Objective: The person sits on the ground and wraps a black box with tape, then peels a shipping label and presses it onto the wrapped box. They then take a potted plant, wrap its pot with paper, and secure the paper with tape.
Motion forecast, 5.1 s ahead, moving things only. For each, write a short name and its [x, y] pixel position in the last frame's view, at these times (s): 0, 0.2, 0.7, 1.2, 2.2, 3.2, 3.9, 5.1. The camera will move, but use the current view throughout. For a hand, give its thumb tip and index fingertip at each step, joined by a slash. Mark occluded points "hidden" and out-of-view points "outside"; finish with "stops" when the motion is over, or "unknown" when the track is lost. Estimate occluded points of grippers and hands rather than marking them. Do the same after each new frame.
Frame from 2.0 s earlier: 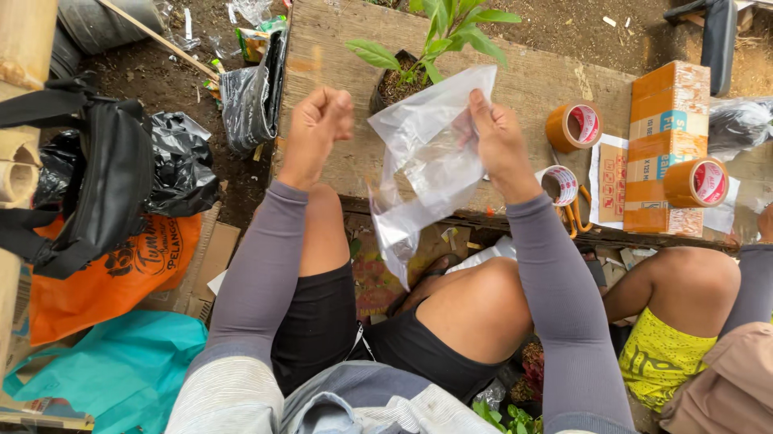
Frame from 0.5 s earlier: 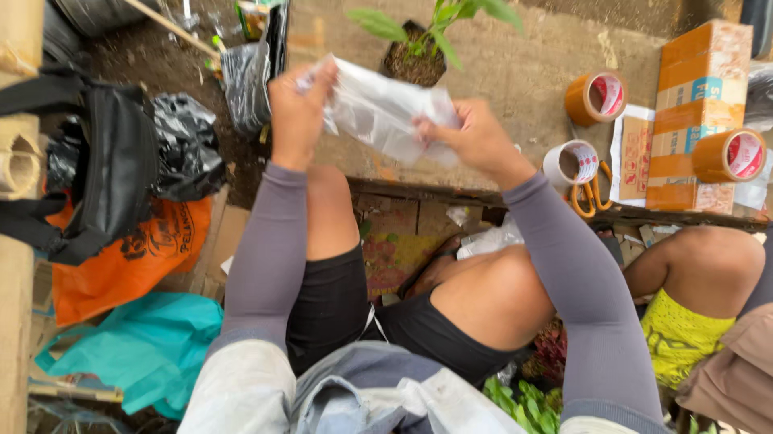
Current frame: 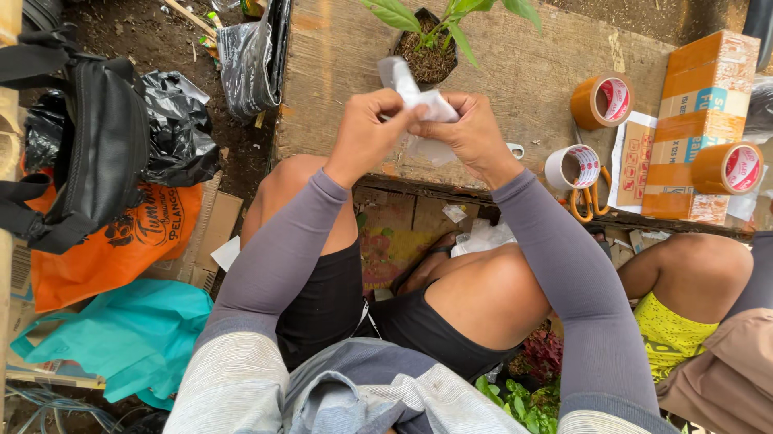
clear plastic bag: [417, 106] [415, 111] [402, 128] [409, 107] [404, 136] [377, 98] [411, 104] [401, 104]
leafy plant in black pot: [428, 46] [428, 46] [428, 46] [428, 46] [451, 40] [405, 84] [407, 90] [412, 84]
left hand: [422, 108]/[404, 122] [392, 88]/[401, 104] [389, 88]/[374, 78] [355, 117]/[374, 82] [379, 136]/[381, 88] [388, 120]/[369, 58] [374, 115]/[366, 79] [404, 134]/[378, 70]
right hand: [418, 127]/[423, 118] [418, 129]/[432, 126] [433, 146]/[448, 94] [462, 142]/[441, 125] [422, 54]/[459, 21] [387, 118]/[415, 58] [463, 78]/[465, 85] [433, 100]/[420, 103]

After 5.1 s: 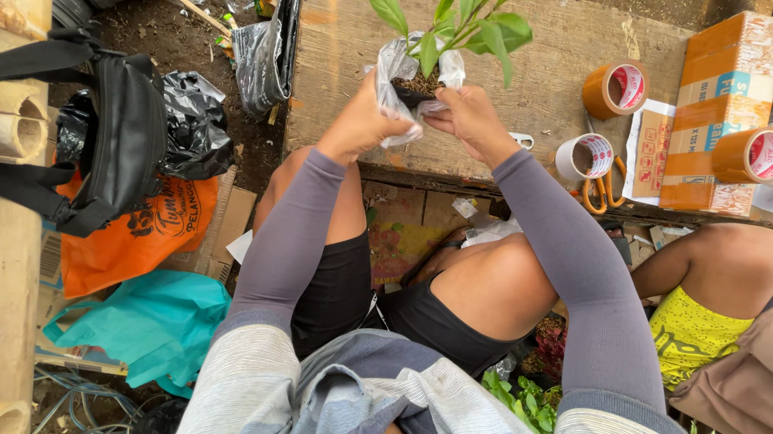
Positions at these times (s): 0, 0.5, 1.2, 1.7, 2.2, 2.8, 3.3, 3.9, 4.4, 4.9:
clear plastic bag: [408, 96] [400, 103] [433, 97] [405, 101] [403, 91] [408, 90] [407, 86] [403, 91] [399, 94] [388, 93]
left hand: [412, 125]/[386, 63] [369, 128]/[358, 115] [409, 130]/[404, 115] [396, 108]/[383, 100] [402, 111]/[413, 62] [407, 96]/[393, 72] [406, 83]/[391, 68] [393, 77]/[384, 61] [386, 96]/[381, 87] [374, 93]/[365, 99]
right hand: [440, 92]/[428, 95] [454, 109]/[458, 104] [469, 96]/[479, 80] [420, 129]/[441, 129] [405, 119]/[417, 78] [427, 103]/[418, 95] [414, 94]/[426, 84] [439, 99]/[446, 78] [433, 100]/[441, 101] [439, 105]/[437, 101]

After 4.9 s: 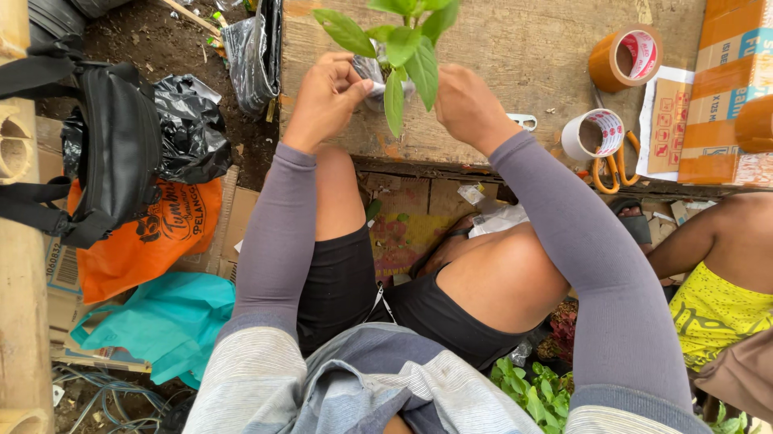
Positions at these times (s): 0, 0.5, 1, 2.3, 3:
clear plastic bag: [379, 80] [388, 72] [395, 67] [396, 50] [396, 59]
leafy plant in black pot: [394, 60] [400, 57] [407, 55] stops
left hand: [365, 82]/[356, 88] [405, 114]/[390, 111] [401, 94]/[382, 81] [402, 81]/[380, 64] [396, 87]/[403, 81]
right hand: [433, 89]/[430, 84] [437, 86]/[435, 84] [402, 95]/[406, 79] [403, 95]/[409, 73] [410, 98]/[420, 76]

